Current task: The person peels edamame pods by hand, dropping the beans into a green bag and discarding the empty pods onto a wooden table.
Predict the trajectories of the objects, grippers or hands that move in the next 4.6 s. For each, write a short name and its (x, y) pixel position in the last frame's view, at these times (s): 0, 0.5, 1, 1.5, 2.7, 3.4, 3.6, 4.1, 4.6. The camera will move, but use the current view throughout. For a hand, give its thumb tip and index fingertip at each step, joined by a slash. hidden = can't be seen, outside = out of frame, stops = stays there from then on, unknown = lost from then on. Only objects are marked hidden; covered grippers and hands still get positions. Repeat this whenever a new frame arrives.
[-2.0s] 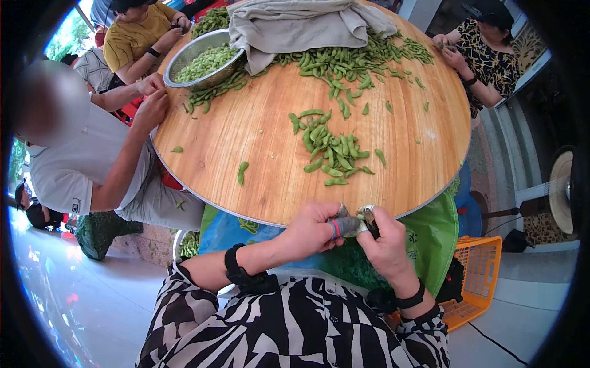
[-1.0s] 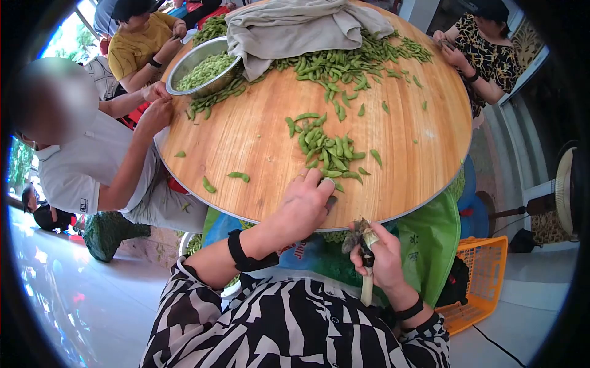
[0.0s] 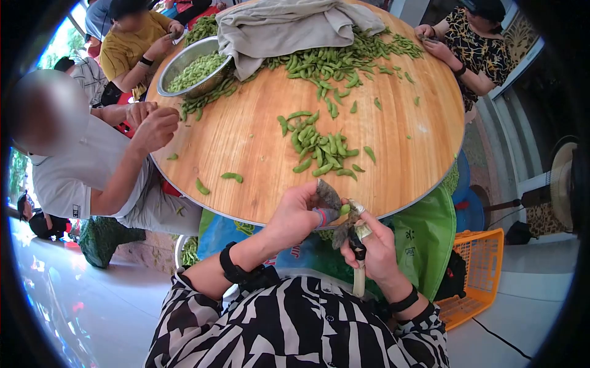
small knife with cream handle: (359, 254) (357, 253) (356, 238) (360, 239) (358, 250) (363, 248) (363, 246) (362, 251) (361, 256)
green edamame pod: (345, 210) (343, 208) (341, 220) (338, 232) (227, 163) stops
green edamame pod: hidden hidden hidden hidden (348, 200) (350, 206) (349, 205) (343, 212) (342, 208)
left hand: (333, 213)/(338, 202) (331, 212)/(335, 199) (336, 205)/(339, 200) (329, 232)/(335, 221) (336, 202)/(335, 180) (334, 206)/(335, 187) (334, 203)/(335, 181) (327, 199)/(331, 190) (326, 213)/(337, 200)
right hand: (362, 223)/(344, 204) (355, 227)/(343, 203) (353, 234)/(348, 209) (349, 240)/(349, 225) (360, 215)/(345, 197) (361, 218)/(344, 201) (359, 219)/(341, 203) (357, 219)/(338, 205) (358, 219)/(342, 197)

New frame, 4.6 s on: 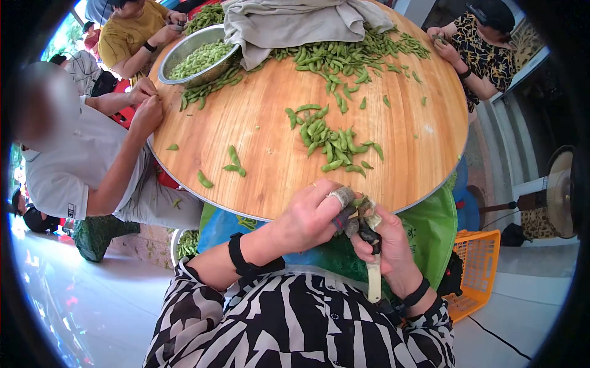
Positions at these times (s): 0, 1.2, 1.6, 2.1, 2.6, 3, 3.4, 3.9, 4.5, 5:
small knife with cream handle: (372, 254) (376, 253) (373, 248) (370, 250) (376, 250) (371, 228) (376, 229) (378, 252) (367, 256) (365, 254)
green edamame pod: (355, 206) (359, 204) (356, 212) (355, 220) (353, 226) (350, 227) (347, 231) (361, 217) (350, 207) (350, 211)
left hand: (339, 210)/(352, 198) (346, 209)/(347, 195) (345, 206)/(348, 199) (350, 227)/(352, 214) (348, 216)/(352, 221) (345, 220)/(346, 220) (347, 224)/(346, 223) (351, 220)/(360, 208) (348, 213)/(352, 205) (346, 213)/(350, 207)
right hand: (371, 217)/(354, 195) (367, 218)/(355, 206) (364, 216)/(358, 214) (363, 220)/(357, 218) (371, 225)/(366, 223) (359, 227)/(364, 214) (365, 231)/(365, 219) (367, 222)/(358, 219) (366, 225)/(353, 219) (365, 226)/(349, 204)

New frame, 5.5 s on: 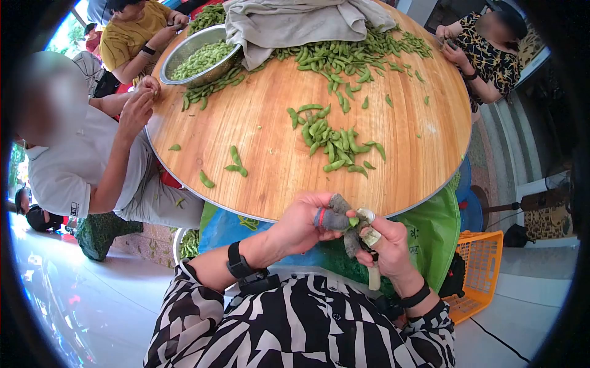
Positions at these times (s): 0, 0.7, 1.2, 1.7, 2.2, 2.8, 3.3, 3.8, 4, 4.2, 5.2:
small knife with cream handle: (372, 256) (371, 253) (374, 249) (370, 229) (376, 227) (374, 233) (376, 231) (382, 243) (383, 252) (381, 249) (373, 246)
green edamame pod: (354, 221) (354, 207) (358, 212) hidden hidden hidden hidden hidden hidden hidden hidden
left hand: (345, 215)/(350, 213) (329, 218)/(346, 200) (347, 210)/(350, 201) (267, 169)/(273, 161) (205, 202)/(207, 186) (283, 191)/(295, 175) (299, 183)/(317, 166) (337, 154)/(367, 133) (348, 139)/(362, 137) (338, 140)/(350, 137) (359, 195)/(357, 180)
right hand: (365, 229)/(349, 211) (368, 218)/(351, 198) (365, 220)/(356, 207) (359, 231)/(355, 225) (362, 231)/(363, 228) (360, 236)/(367, 235) (363, 235)/(367, 234) (379, 230)/(366, 219) (381, 226)/(366, 210) (379, 229)/(366, 212) (380, 211)/(362, 188)

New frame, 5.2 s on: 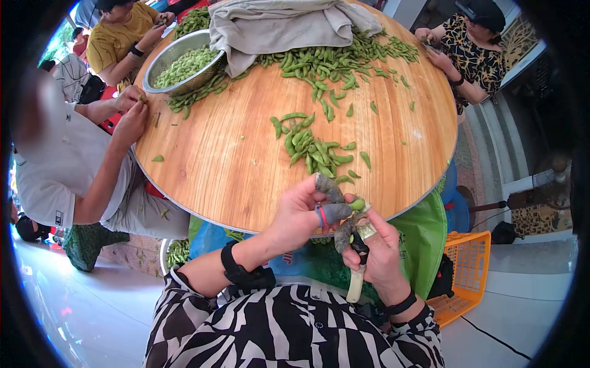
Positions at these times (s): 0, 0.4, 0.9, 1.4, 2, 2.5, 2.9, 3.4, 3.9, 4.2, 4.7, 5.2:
small knife with cream handle: (360, 258) (366, 259) (365, 266) (366, 262) (368, 248) (367, 232) (379, 231) (358, 240) (358, 239) (362, 255) (360, 258) (357, 255)
green edamame pod: (357, 204) (361, 211) (356, 223) (355, 213) (352, 210) (347, 231) (344, 228) (340, 232) (336, 232) (277, 222) (187, 202) (187, 202)
left hand: (345, 208)/(342, 193) (347, 217)/(343, 201) (336, 217)/(339, 208) (340, 223)/(348, 209) (340, 209)/(342, 209) (330, 234)/(344, 225) (328, 230)/(336, 219) (322, 241)/(336, 221) (316, 245)/(325, 225) (248, 191)/(254, 180) (312, 191)/(315, 181) (340, 210)/(342, 194)
right hand: (367, 223)/(348, 200) (369, 225)/(350, 205) (368, 230)/(346, 216) (366, 221)/(348, 205) (358, 224)/(358, 209) (359, 228)/(363, 215) (370, 231)/(370, 221) (345, 245)/(352, 233) (348, 245)/(354, 236) (351, 245)/(345, 236) (359, 235)/(345, 222) (359, 227)/(349, 200)

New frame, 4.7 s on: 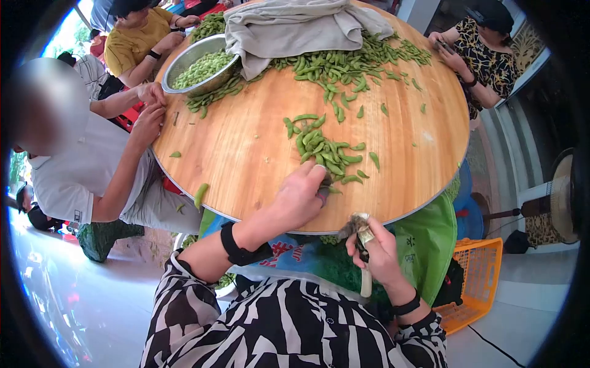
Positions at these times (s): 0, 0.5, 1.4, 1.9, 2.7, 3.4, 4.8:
small knife with cream handle: (364, 256) (360, 252) (384, 249) (377, 234) (380, 233) (369, 243) (366, 245)
green edamame pod: hidden (353, 203) (359, 199) (361, 180) (363, 213) (360, 213) (359, 217)
left hand: (320, 189)/(323, 179) (345, 206)/(346, 191) (349, 207)/(349, 190) (350, 177)/(348, 172) (342, 221)/(354, 207) (345, 220)/(349, 206) (346, 227)/(350, 228)
right hand: (364, 232)/(350, 220) (362, 224)/(354, 197) (379, 212)/(361, 192) (374, 196)/(358, 176) (368, 221)/(370, 214) (361, 222)/(356, 216) (364, 221)/(358, 220)

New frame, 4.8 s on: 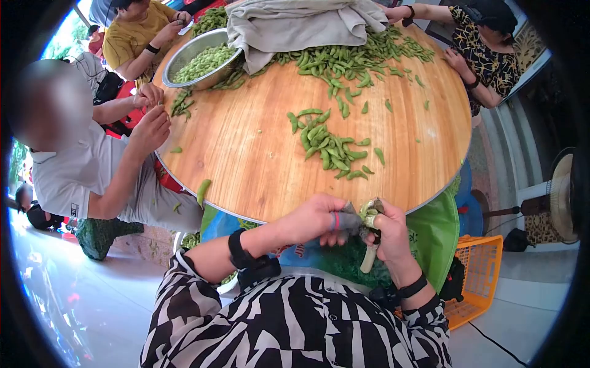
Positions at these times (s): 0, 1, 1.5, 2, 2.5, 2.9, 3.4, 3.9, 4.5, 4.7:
small knife with cream handle: (372, 241) (369, 244) (375, 245) (367, 257) (374, 246) (372, 247) (370, 245) (373, 253) (369, 245) (375, 224)
green edamame pod: (368, 213) (364, 209) (280, 180) (205, 155) stops
left hand: (353, 224)/(357, 224) (347, 218)/(358, 209) (237, 175)/(253, 158) (323, 161)/(327, 156) (352, 202)/(357, 198) (353, 204)/(361, 194) (351, 203)/(360, 194) (343, 213)/(355, 200) (347, 203)/(349, 208) (346, 214)/(352, 218)
right hand: (371, 218)/(365, 216) (359, 221)/(356, 218) (358, 235)/(355, 234) (369, 227)/(354, 227) (378, 216)/(363, 193) (377, 216)/(360, 191) (371, 218)/(361, 194) (375, 218)/(357, 198) (365, 223)/(357, 203) (356, 216)/(361, 200)

